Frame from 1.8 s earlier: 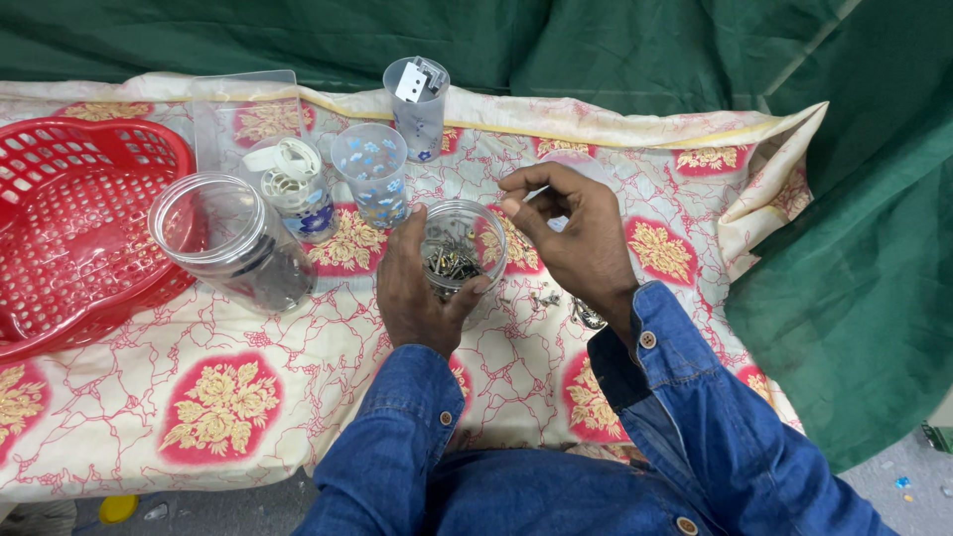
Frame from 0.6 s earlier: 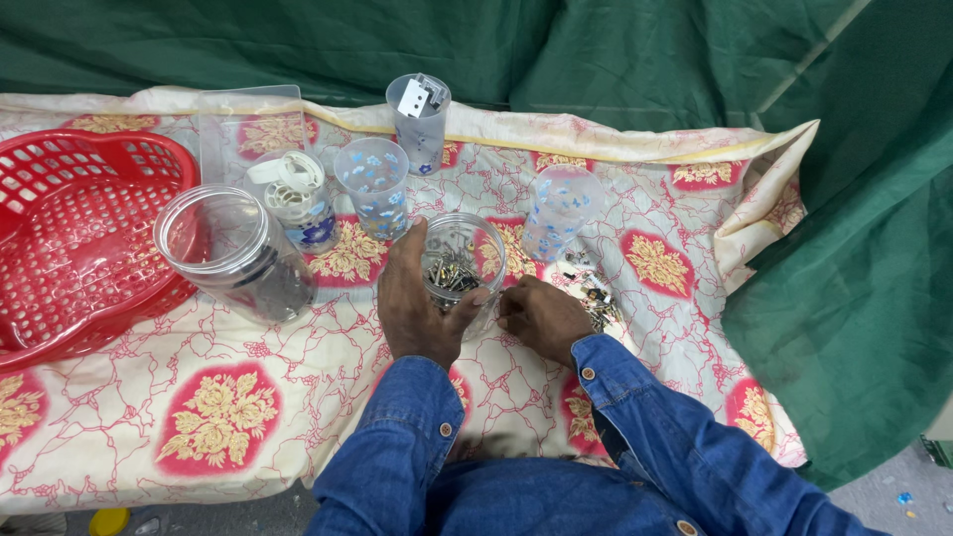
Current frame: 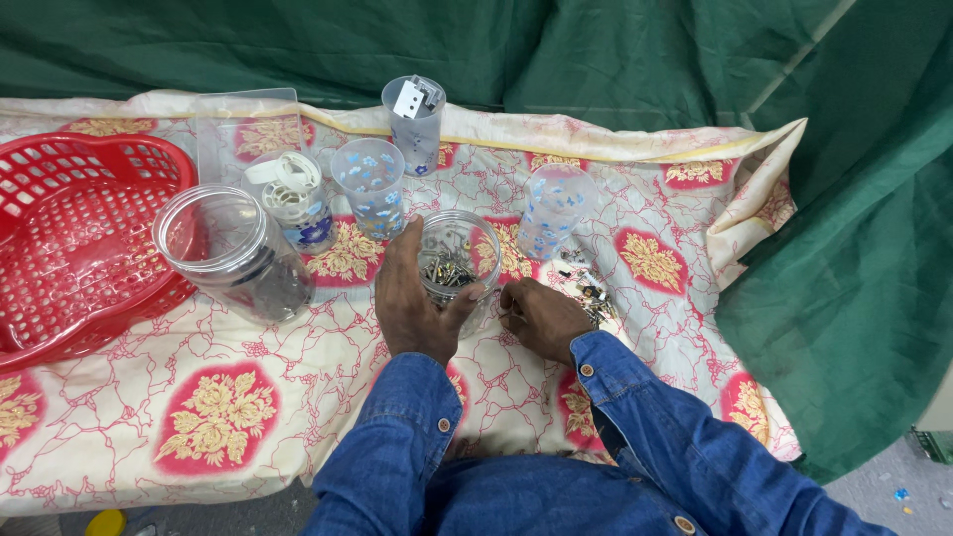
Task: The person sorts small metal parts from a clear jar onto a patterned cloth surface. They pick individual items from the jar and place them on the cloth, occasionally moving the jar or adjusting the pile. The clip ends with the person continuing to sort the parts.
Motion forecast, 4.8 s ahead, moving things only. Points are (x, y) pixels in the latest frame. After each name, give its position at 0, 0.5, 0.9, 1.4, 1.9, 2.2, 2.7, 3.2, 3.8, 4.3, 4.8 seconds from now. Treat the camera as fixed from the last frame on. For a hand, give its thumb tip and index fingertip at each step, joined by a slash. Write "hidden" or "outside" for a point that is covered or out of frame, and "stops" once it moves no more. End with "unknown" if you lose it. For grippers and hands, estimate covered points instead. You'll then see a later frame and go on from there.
right hand: (505, 323)/(510, 309) (517, 286)/(522, 279) (511, 219)/(518, 199) (488, 234)/(488, 217) (513, 294)/(512, 265) (501, 307)/(497, 286) (504, 307)/(496, 289) (518, 297)/(515, 289) (541, 224)/(540, 212) (489, 247)/(488, 226) (516, 292)/(507, 250)

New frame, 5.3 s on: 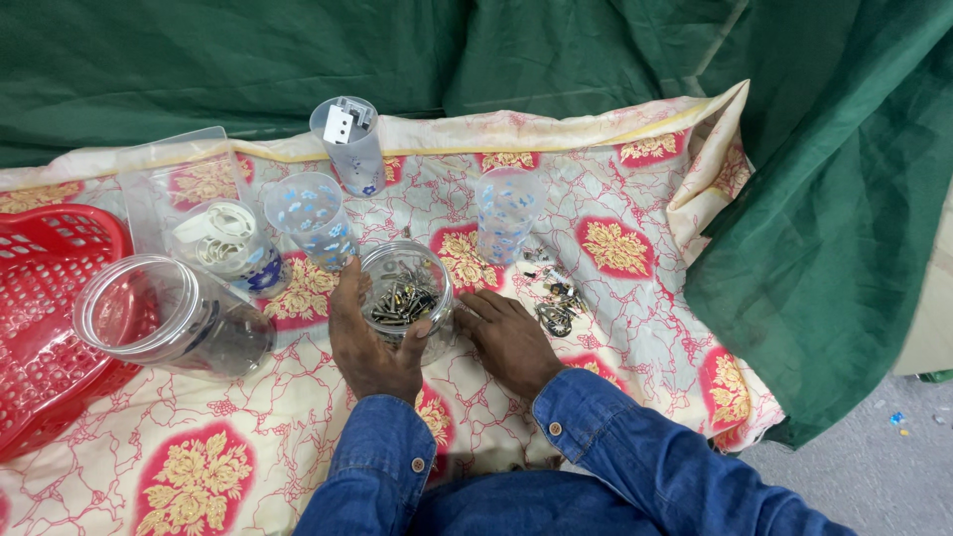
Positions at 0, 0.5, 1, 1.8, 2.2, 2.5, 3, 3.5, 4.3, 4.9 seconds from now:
right hand: (476, 342)/(457, 312) (485, 329)/(482, 319) (489, 257)/(494, 248) (463, 261)/(461, 255) (465, 327)/(450, 286) (464, 335)/(441, 292) (463, 334)/(450, 306) (469, 332)/(455, 309) (473, 341)/(459, 325) (492, 266)/(487, 259)

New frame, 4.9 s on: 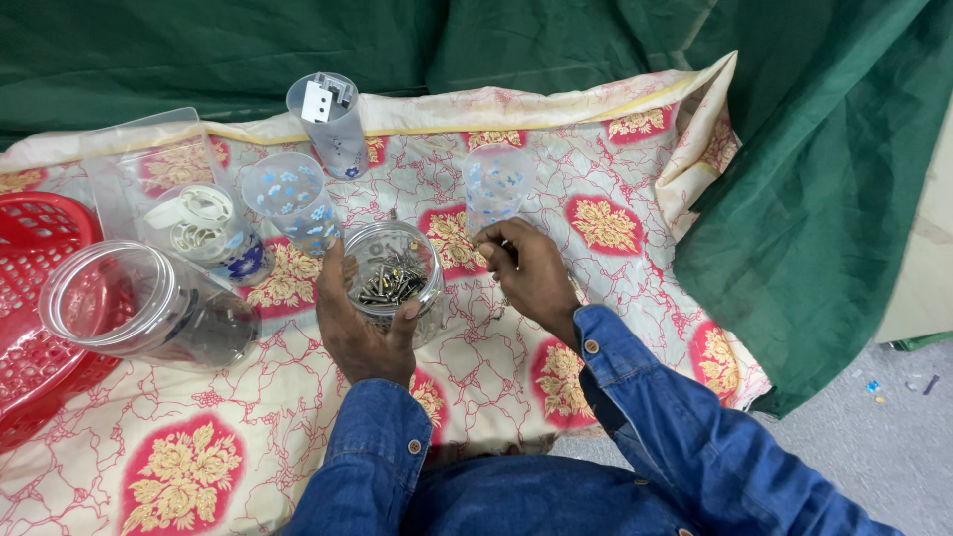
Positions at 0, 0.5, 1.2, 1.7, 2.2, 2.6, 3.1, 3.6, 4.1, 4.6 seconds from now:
right hand: (485, 249)/(481, 242) (427, 231)/(418, 216) (457, 236)/(451, 222) (440, 226)/(442, 221) (451, 230)/(443, 222) (474, 322)/(442, 267) (459, 321)/(424, 264) (450, 310)/(418, 263) (459, 312)/(438, 274) (466, 314)/(444, 283)

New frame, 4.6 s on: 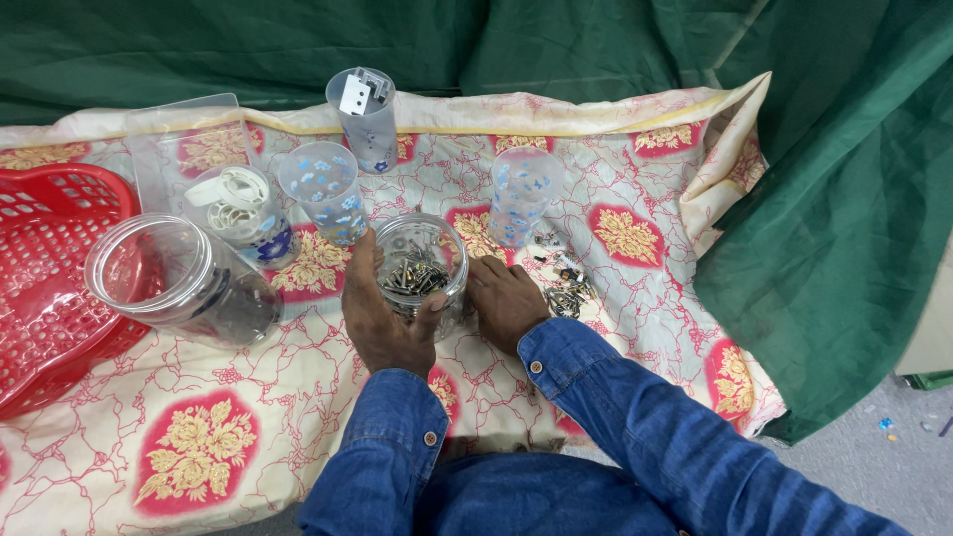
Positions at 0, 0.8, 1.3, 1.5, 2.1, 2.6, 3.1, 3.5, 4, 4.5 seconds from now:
small clear jar of screws: (420, 272) (417, 274) (415, 271) (416, 270) (417, 271) (417, 273) (410, 273) (405, 267) (406, 258) (413, 267)
left hand: (447, 300)/(364, 235) (445, 301)/(363, 236) (443, 299)/(361, 235) (440, 300)/(360, 236) (441, 298)/(360, 235) (439, 301)/(359, 236) (435, 301)/(356, 236) (435, 300)/(354, 236) (445, 282)/(359, 210) (418, 239)/(402, 211)
right hand: (486, 312)/(467, 280) (493, 288)/(487, 281) (504, 280)/(495, 273) (489, 242)/(488, 235) (426, 234)/(419, 212) (462, 222)/(459, 213) (492, 313)/(483, 271) (493, 320)/(499, 272) (532, 309)/(537, 271) (563, 323)/(573, 285)

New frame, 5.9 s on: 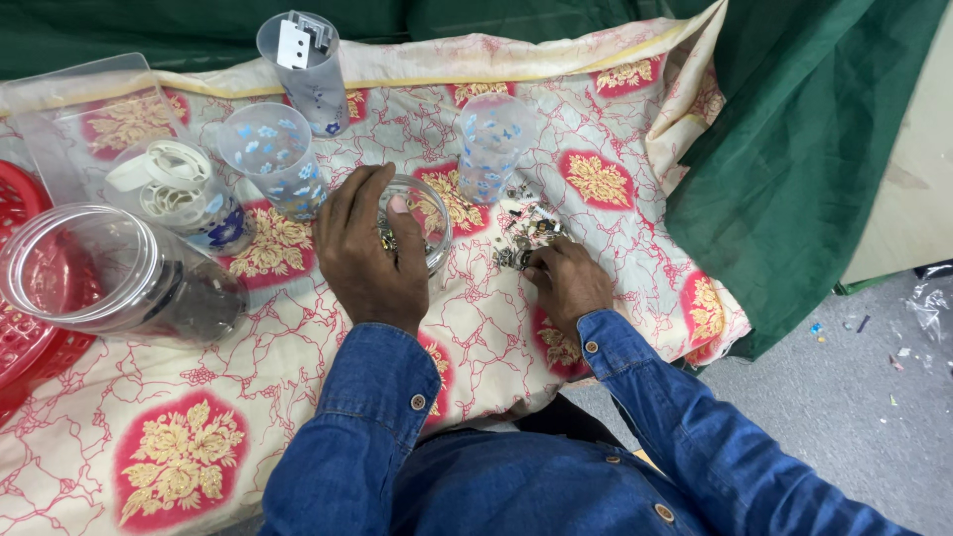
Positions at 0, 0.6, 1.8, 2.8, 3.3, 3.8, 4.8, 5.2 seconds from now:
left hand: (399, 205)/(387, 169) (390, 212)/(386, 172) (388, 211)/(390, 174) (387, 210)/(370, 172) (384, 211)/(373, 179) (382, 208)/(385, 189) stops
right hand: (528, 276)/(535, 266) (553, 249)/(558, 245) (532, 241)/(537, 237) (424, 207)/(426, 187) (513, 238)/(521, 210) (530, 260)/(528, 247) (541, 246)/(548, 239) (476, 198)/(482, 191)

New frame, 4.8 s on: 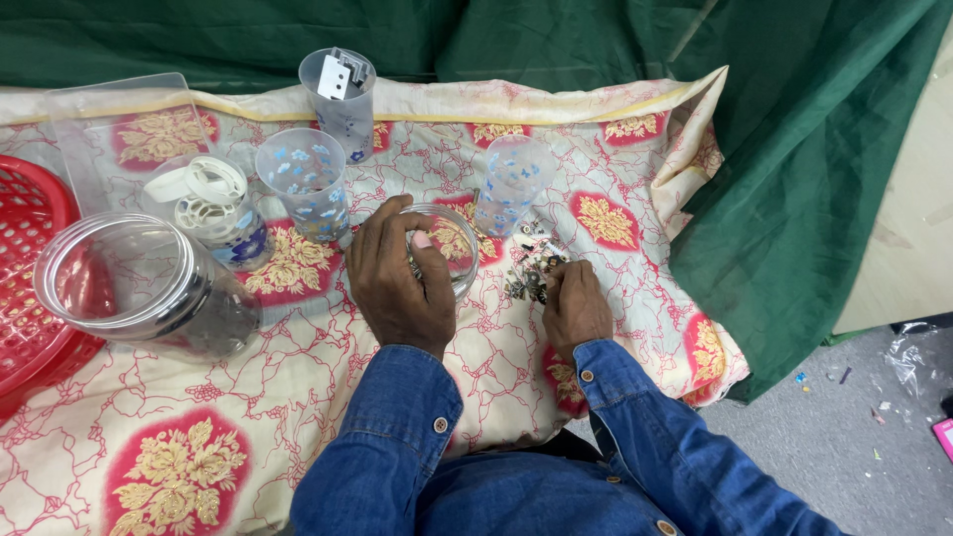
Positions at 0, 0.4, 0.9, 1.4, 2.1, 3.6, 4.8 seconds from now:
right hand: (551, 281)/(557, 275) (502, 232)/(507, 225) (475, 240)/(477, 227) (541, 295)/(543, 263) (541, 296)/(539, 286) (536, 291)/(555, 281) (557, 282)/(562, 281)

